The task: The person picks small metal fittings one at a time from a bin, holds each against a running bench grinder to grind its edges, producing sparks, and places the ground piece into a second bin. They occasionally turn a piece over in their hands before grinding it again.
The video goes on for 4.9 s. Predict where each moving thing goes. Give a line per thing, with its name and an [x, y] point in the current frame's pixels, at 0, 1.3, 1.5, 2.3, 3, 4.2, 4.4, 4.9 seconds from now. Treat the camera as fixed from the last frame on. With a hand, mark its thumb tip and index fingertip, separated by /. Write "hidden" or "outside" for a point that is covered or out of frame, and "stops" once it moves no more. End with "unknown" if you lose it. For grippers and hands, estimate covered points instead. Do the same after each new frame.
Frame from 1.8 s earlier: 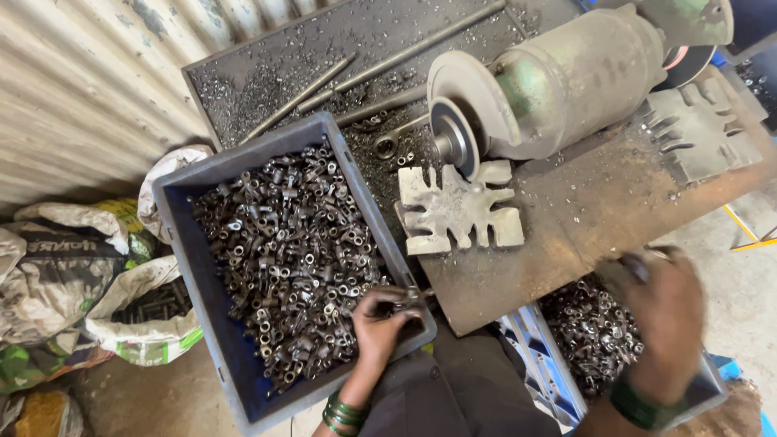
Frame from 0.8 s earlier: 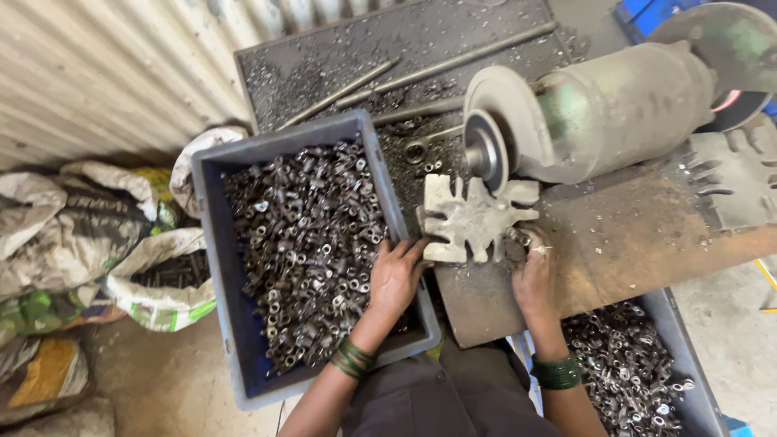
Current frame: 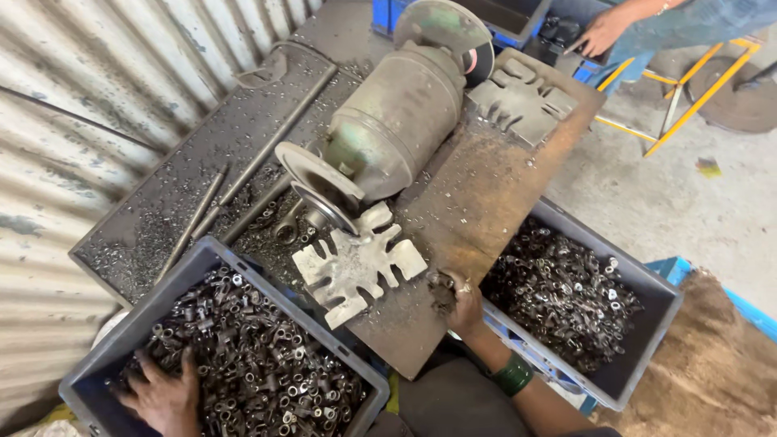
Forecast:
dark greasy rag: [441, 293] [406, 256] [398, 254] [394, 235] [405, 237] [432, 293] [404, 344] [429, 219]
small metal fitting: hidden [391, 247] [381, 237] [381, 226] [394, 221] hidden hidden hidden
small metal fitting: hidden hidden hidden hidden hidden [374, 331] [375, 361] [412, 210]
handful of metal fittings: hidden [154, 387] [155, 412] [341, 395] [342, 387] [357, 361] hidden hidden
left hand: [199, 330]/[132, 334] [169, 354]/[142, 358] [139, 393]/[121, 396] [305, 375]/[312, 368] [309, 368]/[316, 352] [374, 349]/[364, 338] [376, 369]/[366, 350] [268, 367]/[206, 374]
right hand: [429, 290]/[438, 266] [417, 260]/[402, 238] [407, 250]/[397, 233] [400, 232]/[393, 219] [401, 236]/[402, 225] [435, 297]/[416, 277] [390, 349]/[380, 347] [431, 215]/[424, 202]

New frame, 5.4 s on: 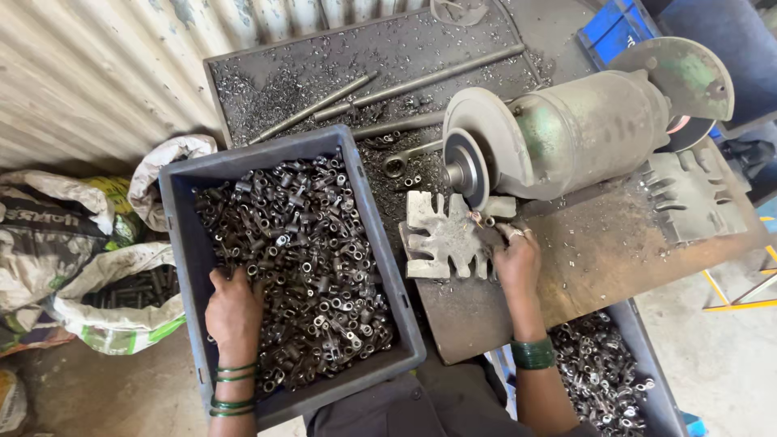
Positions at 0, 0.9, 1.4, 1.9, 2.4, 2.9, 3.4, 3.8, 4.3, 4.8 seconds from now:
dark greasy rag: [489, 237] [492, 240] [481, 229] [554, 282] [454, 312] [489, 240] [486, 230] [482, 233] [485, 256] [479, 239]
small metal fitting: hidden hidden hidden [372, 293] [436, 289] [481, 220] [477, 215] [474, 217] [478, 233] [472, 219]
handful of metal fittings: hidden [223, 283] [364, 327] [366, 328] hidden hidden hidden hidden hidden hidden
left hand: [262, 283]/[241, 276] [225, 269]/[224, 259] [365, 309]/[370, 288] [366, 304]/[373, 285] [411, 303]/[402, 263] [268, 273]/[235, 245] [254, 276]/[232, 254] [262, 278]/[239, 255] [263, 272]/[241, 249] [262, 267]/[245, 247]
right hand: [503, 244]/[501, 222] [499, 243]/[501, 229] [487, 230]/[491, 214] [551, 276]/[562, 264] [464, 297]/[454, 275] [502, 243]/[499, 222] [500, 236]/[499, 217] [493, 239]/[494, 221] [485, 247]/[490, 240] [478, 233]/[489, 229]

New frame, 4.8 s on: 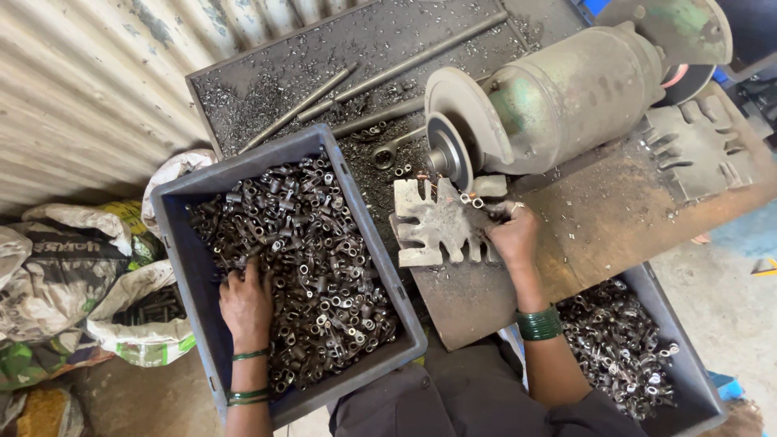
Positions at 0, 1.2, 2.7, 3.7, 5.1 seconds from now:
dark greasy rag: [481, 220] [414, 312] [489, 235] [486, 217] [438, 283]
small metal fitting: hidden [391, 293] [482, 217] [477, 202] hidden
handful of metal fittings: [246, 263] [363, 335] [357, 283] [361, 299] [391, 282]
left hand: [269, 271]/[250, 254] [365, 296]/[388, 298] [339, 262]/[349, 249] [346, 272]/[348, 252] [413, 282]/[411, 273]
right hand: [479, 214]/[489, 208] [400, 307]/[397, 282] [501, 238]/[495, 212] [499, 218]/[497, 199] [449, 280]/[439, 251]

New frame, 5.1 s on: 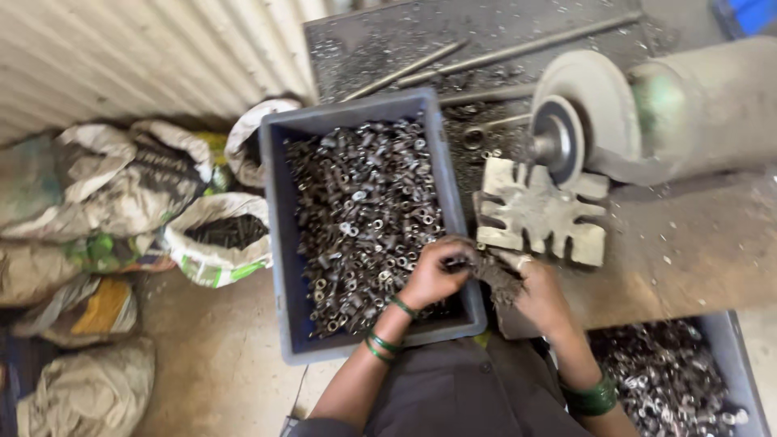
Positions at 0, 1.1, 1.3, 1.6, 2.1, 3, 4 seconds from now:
dark greasy rag: [495, 278] hidden hidden hidden [593, 245] [570, 220] [563, 216]
small metal fitting: [466, 257] hidden hidden hidden [585, 223] [562, 202] [555, 201]
left hand: [472, 269]/[473, 260] [433, 215]/[385, 138] [424, 220]/[388, 138] [403, 196]/[382, 141] [399, 231]/[366, 184] [382, 234]/[374, 208] [381, 210]/[364, 197]
right hand: [508, 278]/[505, 246] [428, 202]/[418, 200] [396, 211]/[388, 207] [420, 201]/[415, 195] [599, 241]/[603, 220] [582, 226]/[586, 207] [568, 217]/[576, 201]

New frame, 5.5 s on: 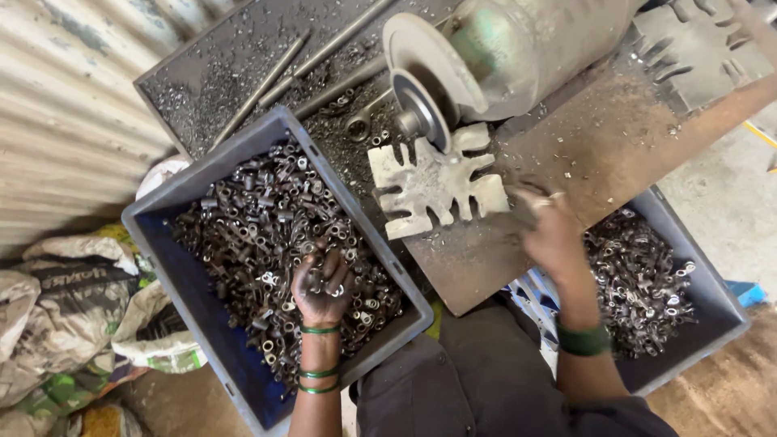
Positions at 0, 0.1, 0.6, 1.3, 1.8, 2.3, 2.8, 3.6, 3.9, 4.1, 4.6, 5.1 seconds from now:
dark greasy rag: [522, 215] [512, 195] [503, 211] [488, 233] [450, 292] [472, 277] [520, 183] [482, 196] [471, 189] [468, 178] [474, 165] [475, 178]
small metal fitting: hidden hidden hidden hidden [407, 247] [431, 260] [502, 157] [466, 176] [461, 172] [459, 158] [459, 152] [462, 158]
handful of metal fittings: [327, 272] [329, 273] [391, 288] [389, 289] [419, 286] [400, 266] [379, 245] [371, 245] [364, 264] [357, 256] [341, 253] [342, 254]
left hand: [308, 256]/[321, 243] [315, 256]/[328, 239] [400, 265]/[387, 226] [400, 263]/[396, 234] [413, 253]/[418, 240] [426, 274]/[412, 251] [390, 247]/[381, 232] [382, 244]/[378, 230] [356, 245]/[352, 235] [347, 243]/[341, 228] [310, 250]/[311, 231] [320, 250]/[324, 229]
right hand: [520, 226]/[517, 188] [489, 227]/[496, 182] [476, 228]/[488, 176] [473, 240]/[490, 193] [433, 291]/[424, 272] [451, 273]/[447, 269] [522, 180]/[516, 163] [484, 195]/[486, 176] [482, 195]/[482, 171] [479, 187]/[480, 165] [484, 166]/[480, 147] [474, 174]/[483, 160]

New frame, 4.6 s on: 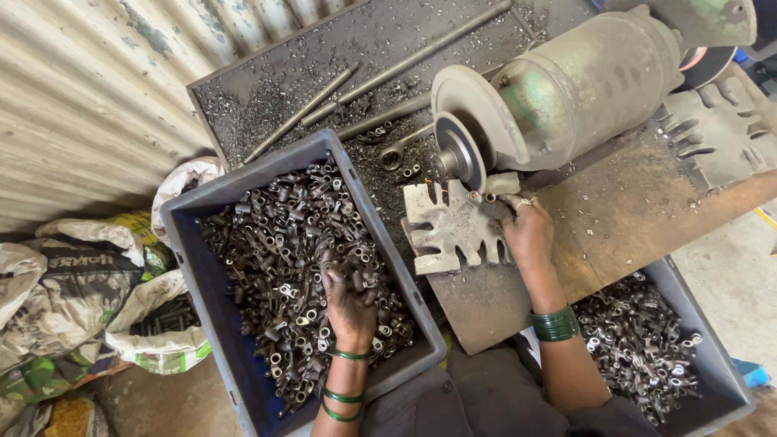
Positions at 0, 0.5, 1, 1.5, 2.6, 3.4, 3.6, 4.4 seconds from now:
dark greasy rag: [495, 211] [495, 224] [616, 302] hidden [495, 314] [498, 331] [504, 335] [502, 337]
small metal fitting: [483, 197] [485, 203] [605, 280] hidden hidden hidden hidden hidden
handful of metal fittings: [358, 277] [359, 278] [293, 286] hidden hidden hidden hidden hidden
left hand: [330, 270]/[332, 251] [339, 271]/[345, 251] [315, 275]/[302, 259] [422, 316]/[427, 302] [482, 334]/[478, 313] [471, 341]/[483, 324] [473, 350]/[485, 340] [474, 348]/[490, 339]
right hand: [505, 213]/[504, 196] [495, 220]/[505, 208] [599, 292]/[617, 281] [438, 326]/[446, 303] [489, 319]/[492, 287] [486, 335]/[478, 286] [488, 342]/[478, 298] [450, 346]/[449, 332]

